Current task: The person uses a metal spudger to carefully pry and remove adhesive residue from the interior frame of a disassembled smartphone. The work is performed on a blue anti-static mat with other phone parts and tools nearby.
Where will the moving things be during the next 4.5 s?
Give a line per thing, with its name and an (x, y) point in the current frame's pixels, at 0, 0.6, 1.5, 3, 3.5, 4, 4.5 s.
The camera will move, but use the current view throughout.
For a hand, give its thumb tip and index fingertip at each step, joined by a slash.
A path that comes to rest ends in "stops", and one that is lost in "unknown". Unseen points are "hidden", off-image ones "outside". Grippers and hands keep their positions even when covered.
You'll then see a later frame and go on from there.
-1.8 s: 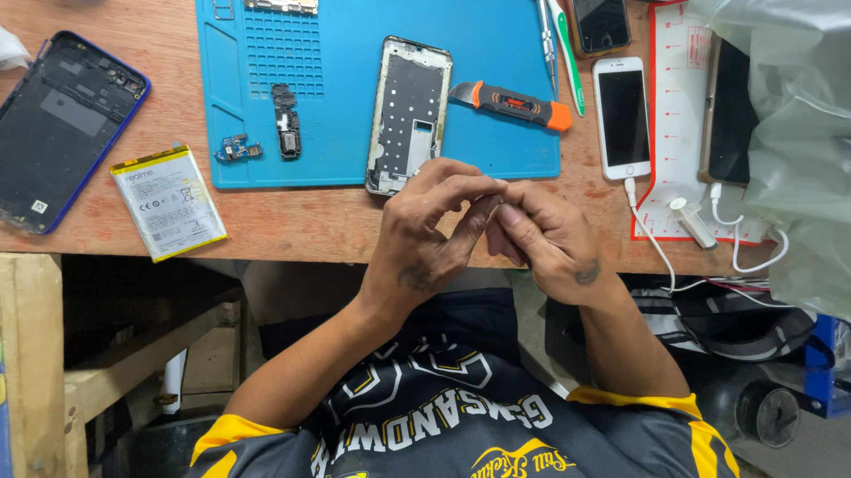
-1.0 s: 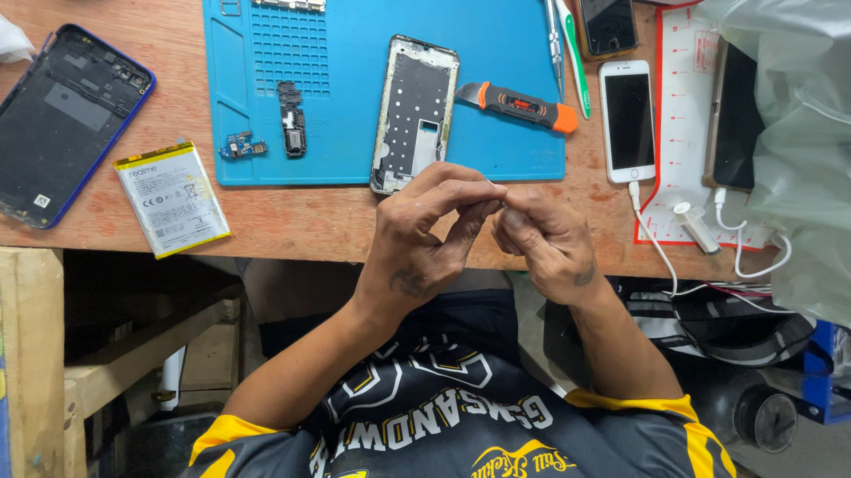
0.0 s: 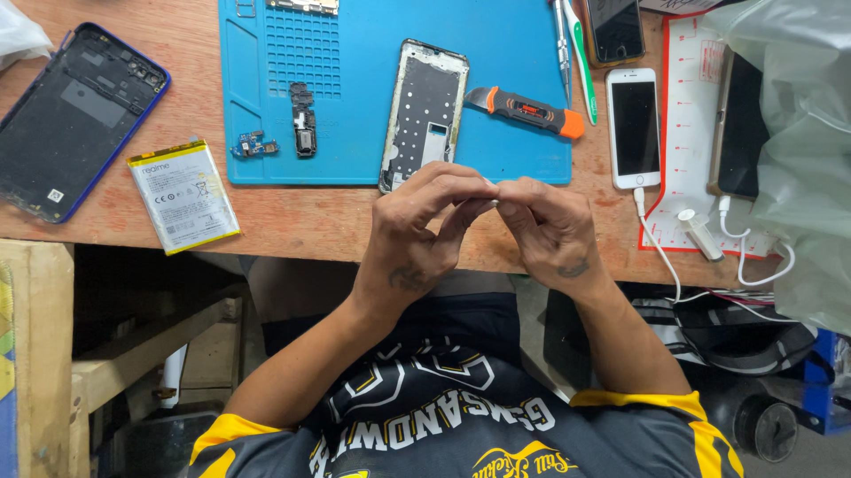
smartphone inner frame: (424, 118) (424, 118) (417, 120) (389, 99) (381, 95) (377, 113) (375, 110)
thin metal spudger: hidden hidden (434, 262) (535, 215) (502, 153) (500, 179) (493, 217)
left hand: (485, 201)/(494, 183) (537, 330)/(548, 307) (400, 142)/(369, 90) (388, 130)/(376, 139) (392, 147)/(329, 65) (424, 174)/(406, 152) (415, 167)/(404, 161)
right hand: (500, 200)/(492, 195) (583, 226)/(574, 206) (442, 253)/(413, 238) (539, 235)/(533, 187) (508, 158)/(476, 106) (483, 165)/(464, 155) (478, 196)/(467, 191)

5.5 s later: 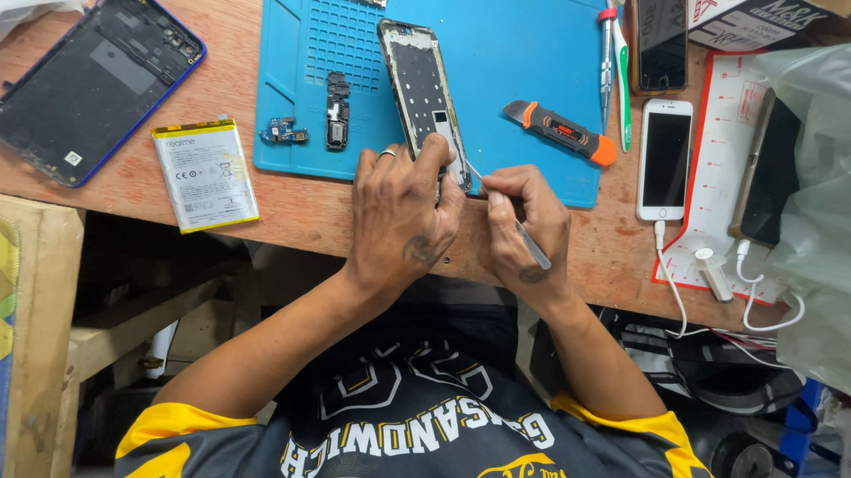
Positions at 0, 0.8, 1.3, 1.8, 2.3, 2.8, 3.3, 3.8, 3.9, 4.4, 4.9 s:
thin metal spudger: (511, 216) (519, 205) (518, 215) (511, 207) (505, 187) (499, 180) (497, 175) (497, 167) (518, 166) (499, 188) (494, 190)
left hand: (449, 176)/(445, 165) (452, 172)/(444, 160) (450, 170)/(444, 158) (452, 171)/(444, 159) (454, 172)/(444, 157) (454, 171)/(445, 159) (453, 169)/(443, 159) (454, 169)/(445, 152) (453, 172)/(444, 125) (453, 177)/(431, 100) (451, 172)/(432, 98)
right hand: (498, 193)/(491, 187) (504, 184)/(494, 180) (501, 187)/(491, 184) (496, 178)/(488, 173) (489, 164)/(483, 157) (484, 157)/(479, 148) (483, 153)/(479, 144) (484, 150)/(482, 143) (496, 145)/(497, 139) (484, 170)/(494, 167) (474, 168)/(486, 163)

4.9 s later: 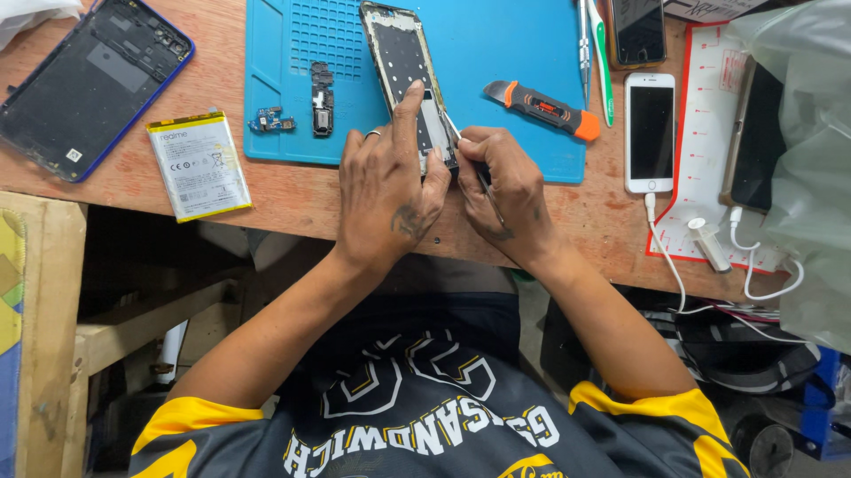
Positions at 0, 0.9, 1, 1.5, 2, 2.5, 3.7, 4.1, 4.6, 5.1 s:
thin metal spudger: (476, 173) (495, 178) (493, 176) (482, 174) (487, 164) (488, 172) (491, 135) (483, 172) (474, 169) (469, 164)
left hand: (433, 157)/(410, 84) (440, 146)/(421, 97) (442, 147)/(422, 94) (440, 147)/(425, 97) (439, 147)/(424, 100) (440, 148)/(425, 98) (435, 146)/(421, 99) (438, 146)/(425, 96) stops
right hand: (456, 153)/(466, 146) (472, 156)/(475, 152) (471, 155)/(473, 150) (459, 157)/(469, 148) (471, 141)/(477, 136) (465, 152)/(474, 145) (479, 127)/(484, 119) (464, 153)/(473, 148) (456, 152)/(466, 142) (457, 150)/(460, 139)

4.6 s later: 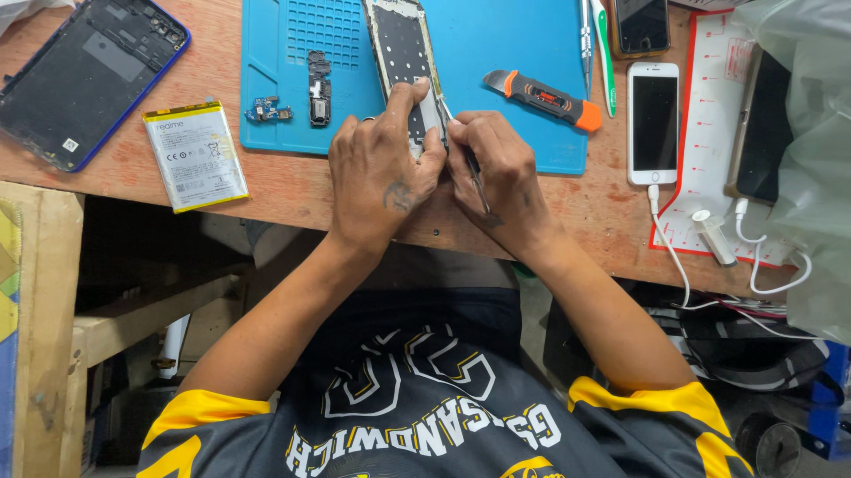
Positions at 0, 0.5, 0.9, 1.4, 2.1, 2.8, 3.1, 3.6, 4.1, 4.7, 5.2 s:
smartphone inner frame: (408, 82) (406, 84) (403, 87) (396, 99) (411, 127) (413, 128) (413, 128) (414, 125) stops
thin metal spudger: (467, 158) (462, 153) (483, 159) (470, 185) (503, 200) (495, 196) (497, 183) (476, 184) (467, 178) (518, 139) (507, 117)
left hand: (431, 135)/(421, 87) (431, 129)/(420, 89) (434, 145)/(420, 106) (416, 84)/outside (418, 66)/(380, 34) (432, 79)/(392, 44) (432, 78)/(393, 44) (430, 78)/(394, 39) (427, 79)/(392, 37) (432, 78)/(394, 43) (427, 72)/(389, 40)
right hand: (449, 141)/(458, 130) (450, 140)/(452, 128) (466, 147)/(467, 130) (450, 186)/(447, 159) (486, 193)/(482, 167) (480, 181)/(485, 182) (478, 167)/(484, 171) (464, 175)/(473, 169) (455, 174)/(461, 172) (498, 122)/(495, 124) (507, 136)/(495, 126)

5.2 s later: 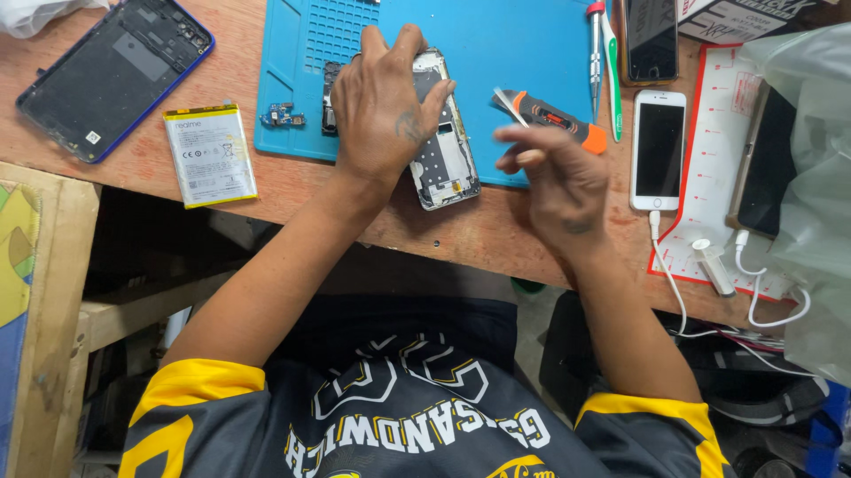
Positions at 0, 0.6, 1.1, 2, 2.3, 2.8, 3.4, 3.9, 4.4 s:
thin metal spudger: (524, 130) (491, 135) (487, 120) (586, 286) (641, 366) (556, 244) (496, 181) (491, 178) (498, 172)
left hand: (450, 84)/(416, 52) (449, 83)/(414, 50) (452, 82)/(416, 50) (452, 84)/(416, 53) (449, 86)/(415, 55) (433, 75)/(409, 56) (456, 90)/(416, 61) (430, 69)/(416, 55) (426, 71)/(419, 50)
right hand: (523, 148)/(512, 138) (459, 132)/(476, 139) (457, 138)/(475, 137) (570, 279)/(586, 294) (608, 387)/(600, 358) (549, 249)/(585, 181) (498, 194)/(480, 156) (492, 188)/(472, 149) (496, 176)/(481, 146)

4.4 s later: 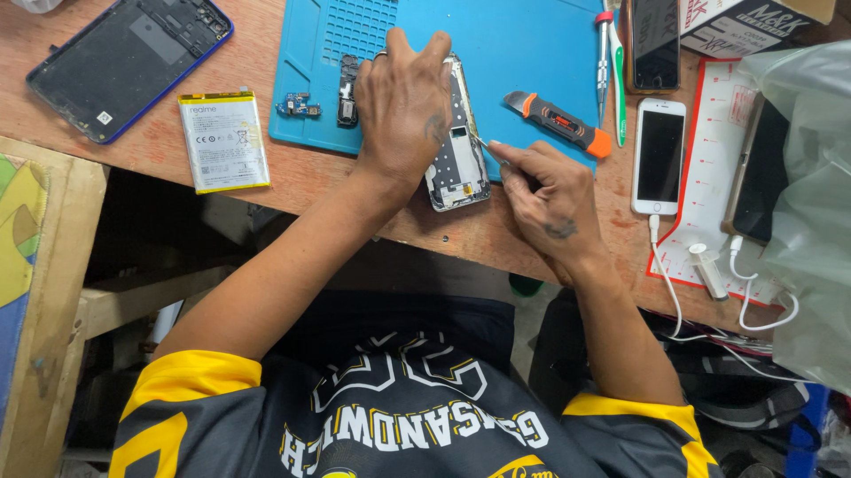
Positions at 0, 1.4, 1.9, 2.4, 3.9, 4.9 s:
thin metal spudger: (511, 167) (502, 142) (515, 147) (515, 155) (504, 154) (545, 101)
orange and black pry knife: (560, 123) (560, 123) (560, 123) (560, 115) (565, 103) (565, 103)
left hand: (445, 66)/(439, 46) (449, 69)/(444, 50) (453, 69)/(445, 52) (455, 75)/(449, 62) (453, 72)/(449, 57) (458, 75)/(451, 64)
right hand: (508, 172)/(495, 142) (502, 143)/(502, 144) (486, 148)/(487, 140) (490, 162)/(485, 151) (468, 153)/(470, 135) (516, 91)/(517, 112)

